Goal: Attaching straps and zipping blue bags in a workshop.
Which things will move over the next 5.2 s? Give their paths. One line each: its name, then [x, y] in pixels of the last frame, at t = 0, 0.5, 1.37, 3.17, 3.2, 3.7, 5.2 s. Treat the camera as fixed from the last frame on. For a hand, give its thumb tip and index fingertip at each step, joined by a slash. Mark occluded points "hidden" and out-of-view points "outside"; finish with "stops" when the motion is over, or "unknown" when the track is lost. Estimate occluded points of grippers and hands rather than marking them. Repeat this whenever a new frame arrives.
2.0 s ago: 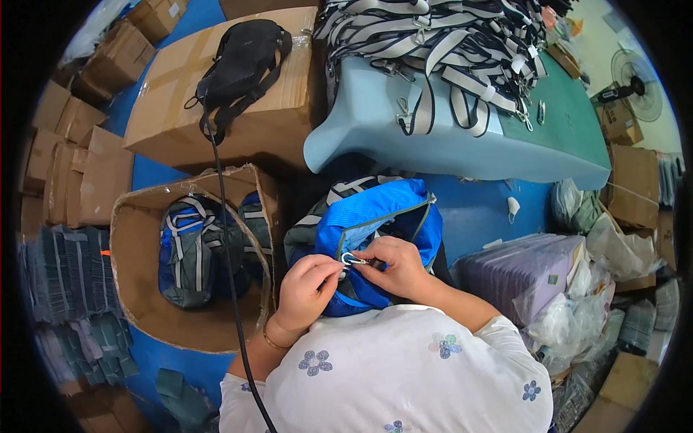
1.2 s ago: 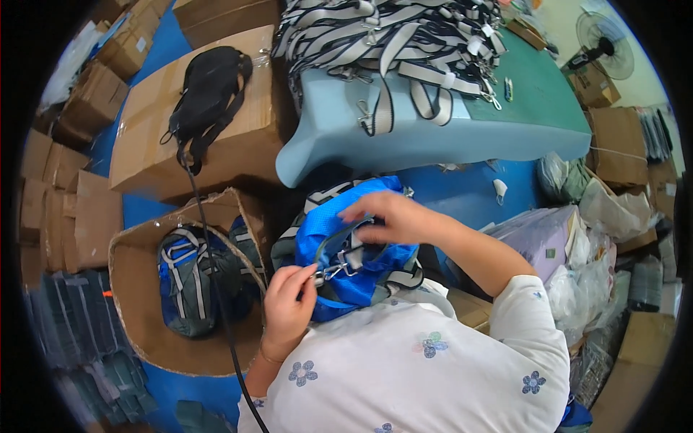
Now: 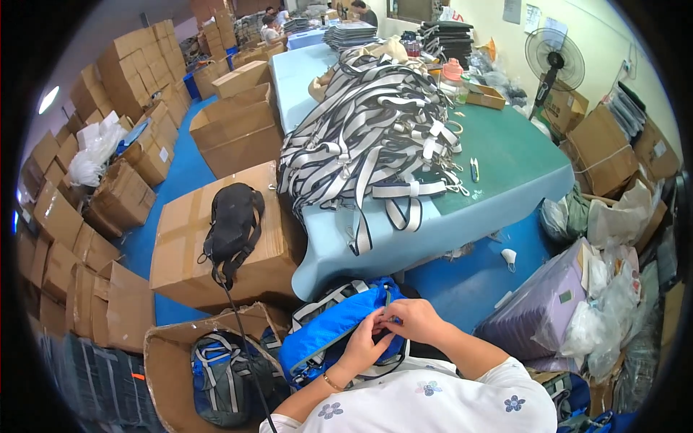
blue and grey duffel bag: [338, 330] [334, 331] [365, 320] [532, 402] [532, 401] hidden hidden
blue and grey duffel bag: [230, 379] [230, 379] [230, 379] [230, 379] [230, 379] [230, 379] [270, 416]
left hand: [392, 339]/[383, 311] [375, 326]/[378, 314] [287, 321]/[301, 319] [335, 335]/[337, 329] [331, 335]/[334, 329] [271, 361]/[271, 357] [286, 412]/[287, 410]
right hand: [384, 325]/[387, 319] [380, 330]/[380, 313] [413, 317]/[412, 288] [509, 425]/[508, 420] [510, 425]/[509, 422] [475, 374]/[470, 369] [421, 355]/[422, 354]

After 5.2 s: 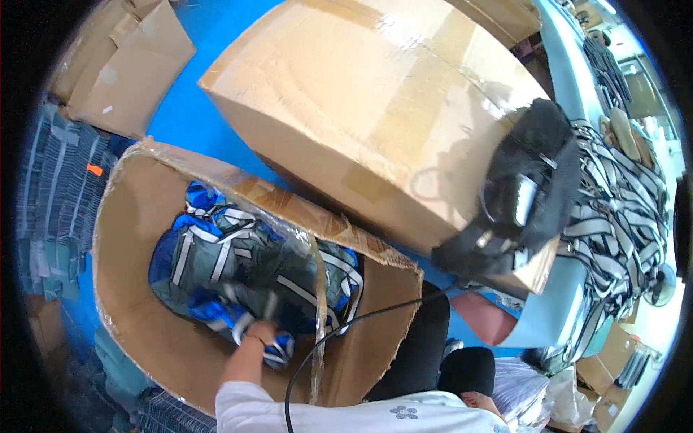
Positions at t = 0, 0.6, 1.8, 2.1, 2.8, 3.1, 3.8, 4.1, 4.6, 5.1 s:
blue and grey duffel bag: [238, 316] [285, 408] [497, 362] [489, 364] [479, 391] [479, 380] [489, 387] [479, 382] [491, 392] [476, 387]
left hand: [269, 338]/[268, 331] outside [465, 368]/[477, 340] [460, 373]/[458, 361] outside outside [470, 424]/[476, 418] [467, 429]/[472, 426] [486, 411]/[500, 400] [467, 425]/[480, 415]
right hand: [463, 400]/[462, 396] [460, 402]/[459, 396] [522, 393]/[524, 388] [508, 399]/[512, 391] [517, 405]/[526, 399] [462, 423]/[472, 415] [502, 406]/[504, 407] [509, 386]/[506, 385] [521, 404]/[515, 403] [569, 345]/[573, 342]

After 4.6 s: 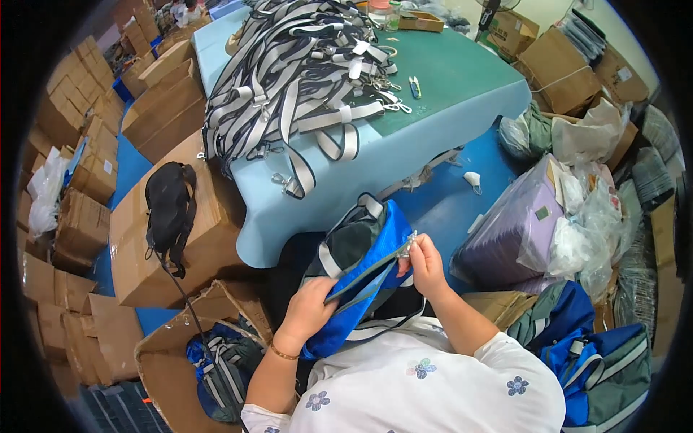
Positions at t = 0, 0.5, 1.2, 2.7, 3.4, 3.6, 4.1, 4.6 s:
blue and grey duffel bag: [357, 276] [347, 286] [343, 286] [329, 274] [333, 257] [330, 260] [326, 280] [317, 301]
grey shoulder strap with metal clips: [334, 117] [334, 117] [360, 58] [337, 38] outside outside [285, 17] [371, 204]
left hand: [338, 300]/[335, 278] [354, 324]/[350, 306] [358, 324]/[353, 305] [337, 323]/[331, 298] [339, 306]/[333, 282] [337, 300]/[332, 284] [338, 291]/[293, 251] [325, 289]/[311, 276]
right hand: [413, 243]/[408, 251] [369, 155]/[372, 147] [362, 56]/[366, 47] [358, 23]/[354, 15] outside outside unknown

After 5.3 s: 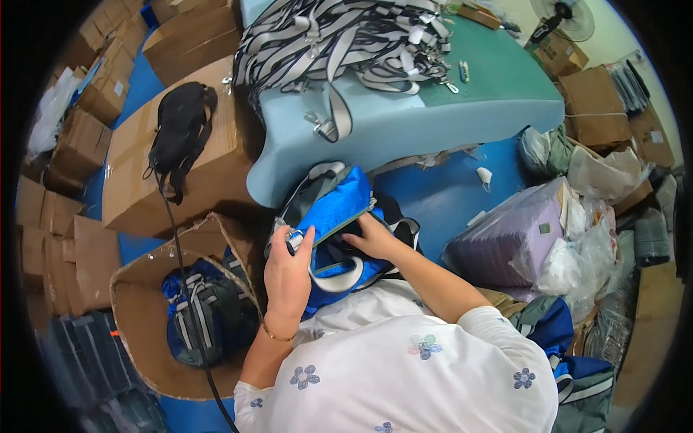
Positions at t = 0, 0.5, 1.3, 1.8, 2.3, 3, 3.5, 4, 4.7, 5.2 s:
blue and grey duffel bag: [330, 233] [329, 233] [327, 237] [332, 232] [333, 226] [330, 227] [332, 225] [329, 226] [332, 227] [307, 248]
grey shoulder strap with metal clips: [338, 279] [321, 244] [365, 233] [343, 281] [332, 268] [336, 270] [339, 271] [334, 274] [329, 274] [264, 293]
left hand: [301, 254]/[309, 228] [339, 266]/[345, 254] [303, 280]/[300, 274] [281, 267]/[282, 258] [319, 283]/[325, 272] [324, 287]/[314, 280] [333, 292]/[329, 284] [335, 289]/[329, 283] [311, 285]/[307, 283] [216, 304]/[219, 304]
right hand: [343, 241]/[338, 221] [334, 239]/[334, 232] [367, 220]/[364, 223] [346, 289]/[349, 280] [333, 271]/[338, 274] [339, 271]/[342, 274] [347, 281]/[343, 267] [347, 280]/[348, 269] [347, 292]/[337, 268] [362, 240]/[365, 216]

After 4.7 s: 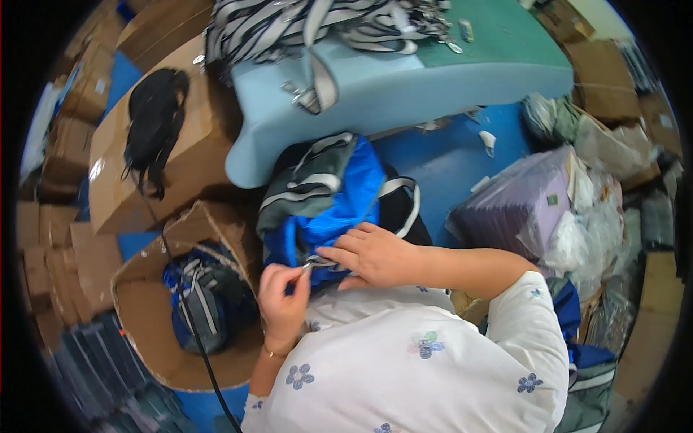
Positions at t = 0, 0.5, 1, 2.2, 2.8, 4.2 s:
blue and grey duffel bag: [323, 208] [300, 231] [307, 224] [310, 217] [305, 229] hidden
grey shoulder strap with metal clips: [323, 261] [255, 285] [285, 278] hidden hidden hidden
left hand: [304, 274]/[299, 273] [207, 304]/[210, 303] [284, 292]/[280, 277] [295, 248]/[285, 241] [347, 269]/[352, 248] [320, 208]/[319, 183]
right hand: [343, 280]/[330, 255] [359, 217]/[361, 190] [379, 200]/[384, 203] [392, 219]/[398, 217] [359, 279]/[359, 252] unknown

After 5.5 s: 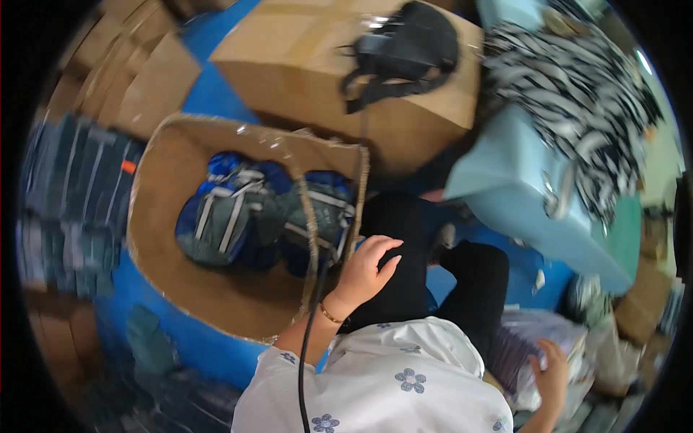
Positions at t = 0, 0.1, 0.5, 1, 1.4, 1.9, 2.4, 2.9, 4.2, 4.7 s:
blue and grey duffel bag: [316, 220] [316, 220] [316, 220] [308, 226] [306, 249] [313, 233] [341, 240] [389, 270] [400, 245] [487, 312]
blue and grey duffel bag: hidden hidden hidden hidden hidden hidden [312, 219] [312, 219] [317, 241] [313, 244]
left hand: [396, 260]/[397, 245] [361, 253]/[359, 240] [299, 240]/[295, 235] [354, 223]/[355, 209] [359, 211]/[358, 204] [337, 230]/[338, 228] [365, 295]/[379, 288] [338, 227]/[343, 224] [316, 256]/[316, 250] [343, 296]/[348, 283]
right hand: [536, 363]/[542, 347] [506, 332]/[507, 317] [503, 175]/[502, 153] [501, 187]/[512, 160] [504, 198]/[518, 173] [496, 196]/[506, 169] [393, 247]/[373, 233] [487, 319]/[484, 313] [484, 311]/[492, 291] [586, 347]/[602, 327]

